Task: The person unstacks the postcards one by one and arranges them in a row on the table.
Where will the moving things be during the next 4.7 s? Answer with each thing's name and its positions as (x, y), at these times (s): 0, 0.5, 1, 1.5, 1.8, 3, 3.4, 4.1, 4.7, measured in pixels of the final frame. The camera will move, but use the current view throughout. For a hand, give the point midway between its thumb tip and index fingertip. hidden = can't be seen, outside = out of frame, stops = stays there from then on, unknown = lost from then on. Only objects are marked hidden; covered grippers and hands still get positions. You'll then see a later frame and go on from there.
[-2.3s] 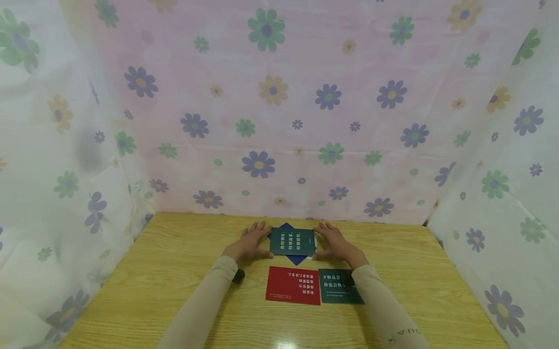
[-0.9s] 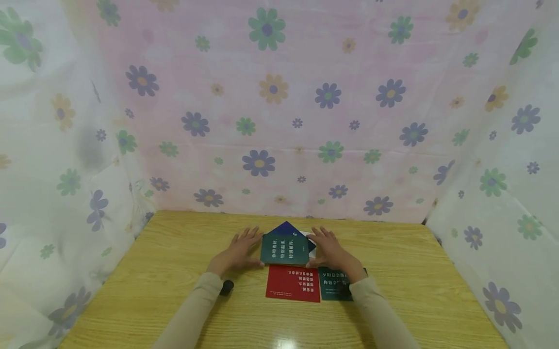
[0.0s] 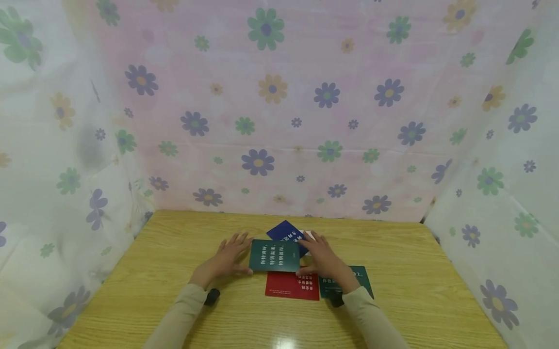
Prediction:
green postcard with white text: (274, 256) (266, 261) (255, 266) (247, 270) (241, 272) (240, 276) stops
left hand: (247, 254) (238, 260) (228, 265) (220, 268) (215, 271) (213, 275) (213, 276) (213, 276) (218, 273)
right hand: (291, 257) (283, 262) (272, 268) (263, 273) (259, 275) (258, 279) (258, 279) (258, 279) (266, 273)

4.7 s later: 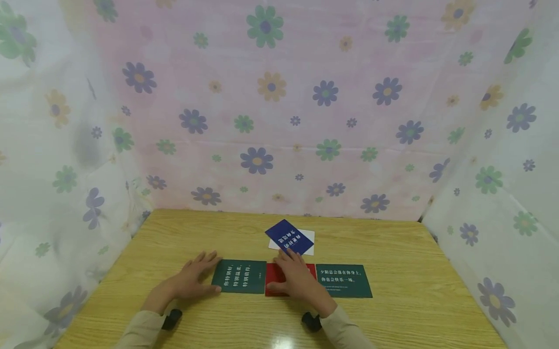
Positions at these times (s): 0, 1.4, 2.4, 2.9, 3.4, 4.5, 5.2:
left hand: (216, 272) (266, 240) (268, 249) (267, 236) stops
right hand: (264, 272) (295, 251) (301, 244) (307, 242) stops

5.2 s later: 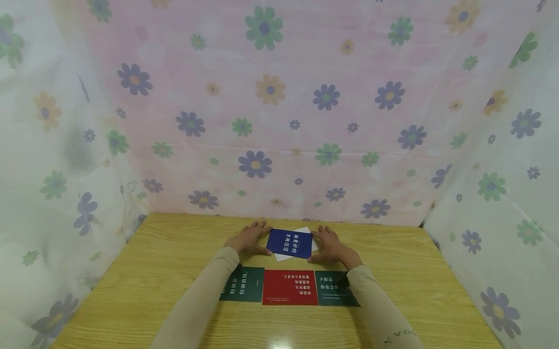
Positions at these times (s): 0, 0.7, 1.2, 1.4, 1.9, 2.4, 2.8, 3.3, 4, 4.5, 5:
blue postcard with white text: (289, 243) (286, 244) (286, 244) (287, 244) (285, 245) (285, 245) (286, 244) (287, 245) (295, 251) (304, 257) (317, 269)
left hand: (266, 240) (266, 240) (265, 241) (263, 241) (263, 243) (264, 244) (263, 244) (263, 244) (269, 249) (278, 256) (290, 266)
right hand: (304, 246) (301, 247) (301, 247) (302, 247) (301, 246) (301, 245) (301, 245) (303, 246) (310, 251) (321, 259) (333, 270)

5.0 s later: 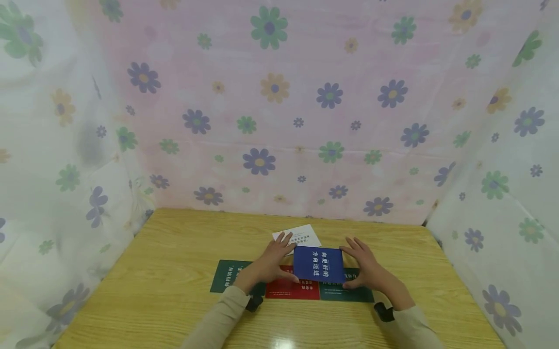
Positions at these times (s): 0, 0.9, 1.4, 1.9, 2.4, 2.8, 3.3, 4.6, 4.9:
blue postcard with white text: (319, 265) (343, 278) (358, 284) (374, 286) (386, 285) (392, 286) stops
left hand: (292, 261) (316, 275) (330, 281) (346, 284) (359, 283) (366, 283) unknown
right hand: (335, 266) (359, 280) (374, 288) (390, 291) (402, 288) (409, 289) (414, 286) (390, 283) (375, 274)

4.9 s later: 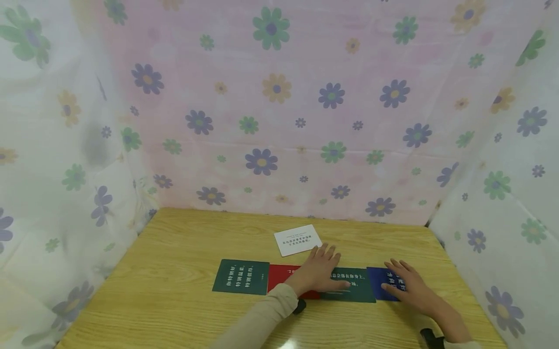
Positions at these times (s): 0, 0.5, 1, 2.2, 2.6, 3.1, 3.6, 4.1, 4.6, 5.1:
left hand: (339, 268) (312, 259) (285, 250) (272, 243) stops
right hand: (377, 275) (349, 264) (321, 250) (304, 247) (305, 247) (309, 242) stops

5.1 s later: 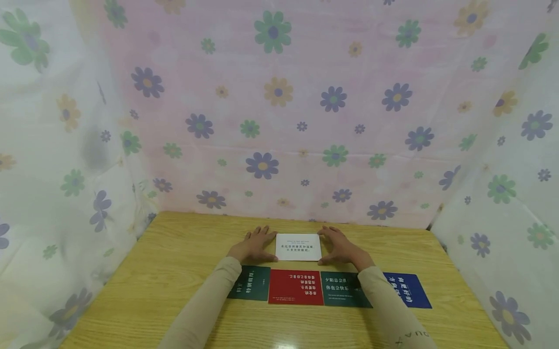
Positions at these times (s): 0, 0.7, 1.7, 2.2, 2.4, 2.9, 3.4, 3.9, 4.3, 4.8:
white postcard with dark text: (298, 246) (295, 247) (287, 256) (279, 260) (274, 262) (265, 268) (252, 273) (237, 275) (225, 276) (212, 276)
right hand: (312, 248) (311, 249) (304, 256) (296, 261) (292, 263) (282, 269) (269, 274) (255, 276) (244, 277) (230, 277)

